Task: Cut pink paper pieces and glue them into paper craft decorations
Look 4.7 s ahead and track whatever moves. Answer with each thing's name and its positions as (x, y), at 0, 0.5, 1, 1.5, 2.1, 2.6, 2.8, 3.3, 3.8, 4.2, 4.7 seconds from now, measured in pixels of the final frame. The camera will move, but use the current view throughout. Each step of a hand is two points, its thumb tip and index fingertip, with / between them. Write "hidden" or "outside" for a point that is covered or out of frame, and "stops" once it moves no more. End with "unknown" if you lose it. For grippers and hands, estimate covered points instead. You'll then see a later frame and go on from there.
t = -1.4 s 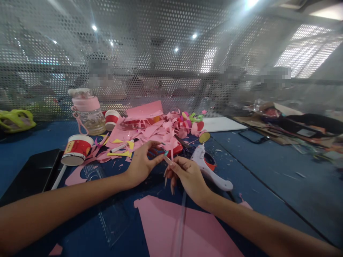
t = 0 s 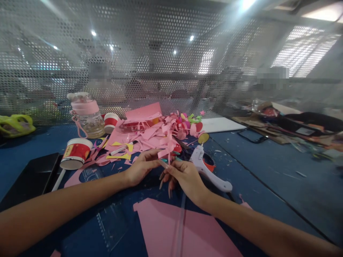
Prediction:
small pink paper strip craft piece: (169, 153) (170, 154) (169, 155) (156, 143) (156, 143) (162, 144) stops
white hot glue gun with long glue stick: (204, 168) (204, 168) (204, 168) (201, 161) stops
left hand: (165, 162)/(168, 154) (160, 161)/(170, 156) (155, 155)/(157, 156) (152, 148)/(150, 135) (150, 149)/(148, 132) (156, 152)/(155, 132) (159, 150)/(156, 132) (163, 152)/(153, 132) (160, 153)/(152, 135) (154, 144)/(149, 137) (154, 145)/(152, 139)
right hand: (164, 164)/(165, 173) (165, 162)/(165, 171) (163, 162)/(164, 170) (156, 143)/(159, 151) (158, 148)/(157, 157) (156, 151)/(159, 161) (154, 152)/(158, 161) (155, 154)/(155, 161) (156, 153)/(156, 160) (155, 153)/(158, 163) (157, 152)/(159, 160)

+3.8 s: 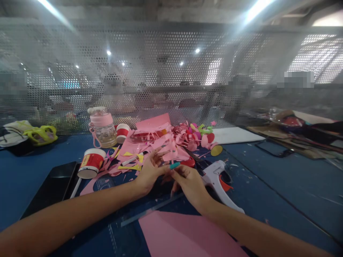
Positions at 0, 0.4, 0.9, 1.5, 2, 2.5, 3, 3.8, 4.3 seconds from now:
left hand: (171, 167)/(162, 148) (165, 157)/(160, 150) (166, 159)/(163, 152) (169, 163)/(164, 146) (168, 159)/(163, 151) (166, 158)/(161, 150) (167, 162)/(161, 148) (171, 165)/(161, 150) (171, 164)/(166, 154)

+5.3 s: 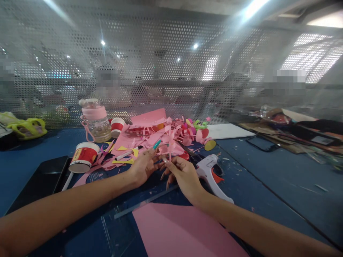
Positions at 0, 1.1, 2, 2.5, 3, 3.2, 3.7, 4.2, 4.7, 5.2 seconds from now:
left hand: (158, 147)/(160, 149) (164, 153)/(161, 145) (163, 152)/(159, 141) (150, 140)/(160, 142) (149, 139)/(164, 144) (150, 138)/(165, 144) (150, 139)/(164, 142) stops

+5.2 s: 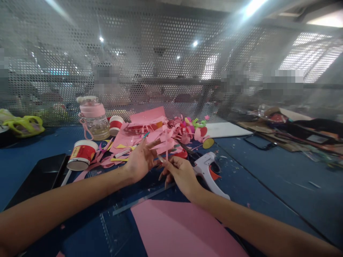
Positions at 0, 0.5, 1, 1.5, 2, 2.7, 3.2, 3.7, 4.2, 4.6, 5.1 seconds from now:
small pink paper strip craft piece: (167, 146) (165, 146) (164, 147) (168, 148) (169, 148) (167, 153) (163, 151) (172, 154) (176, 162) (170, 163) (168, 157)
left hand: (147, 137)/(164, 139) (146, 137)/(163, 141) (146, 137)/(160, 143) (146, 138)/(158, 142) (159, 154)/(158, 141) (165, 164)/(166, 155) (168, 163)/(151, 144) (174, 173)/(164, 164) (178, 184)/(164, 176) (177, 175)/(164, 174) (162, 160)/(158, 170)
right hand: (160, 158)/(166, 167) (159, 158)/(165, 167) (158, 159)/(164, 168) (161, 156)/(166, 165) (162, 155)/(168, 165) (157, 164)/(164, 168) (163, 167)/(166, 170) (160, 164)/(167, 170) (166, 164)/(167, 172) (167, 164)/(164, 163) (168, 157)/(171, 163)

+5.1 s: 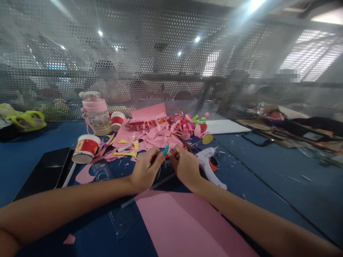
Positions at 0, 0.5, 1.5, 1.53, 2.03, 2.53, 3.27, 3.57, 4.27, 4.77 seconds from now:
small pink paper strip craft piece: (169, 151) (165, 151) (162, 150) (161, 150) (161, 148) (161, 147) (160, 145) (160, 145) (167, 146) (164, 143)
left hand: (165, 153)/(160, 163) (169, 150)/(159, 159) (165, 148)/(157, 149) (165, 147)/(157, 149) (166, 146)/(153, 150) (168, 148)/(156, 144) (156, 134)/(161, 143) unknown
right hand: (170, 151)/(172, 157) (167, 154)/(168, 158) (161, 159)/(163, 165) (161, 159)/(163, 165) (157, 158)/(161, 166) (157, 156)/(161, 163) (159, 153)/(162, 163) (160, 152)/(163, 162) (161, 151)/(162, 158) (174, 147)/(172, 138)

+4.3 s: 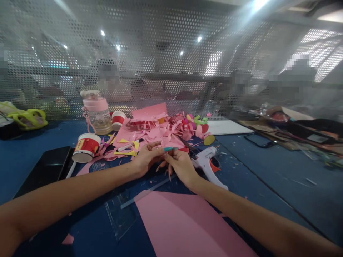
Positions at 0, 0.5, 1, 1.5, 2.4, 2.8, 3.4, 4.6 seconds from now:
left hand: (167, 150)/(162, 144) (163, 144)/(155, 135) (168, 150)/(160, 139) (168, 149)/(157, 141) (169, 153)/(159, 139) stops
right hand: (161, 152)/(162, 159) (175, 147)/(173, 139) (172, 144)/(171, 138) (172, 146)/(170, 139) (169, 150)/(169, 138) (168, 150)/(170, 139) (171, 148)/(171, 140) (172, 147)/(171, 144)

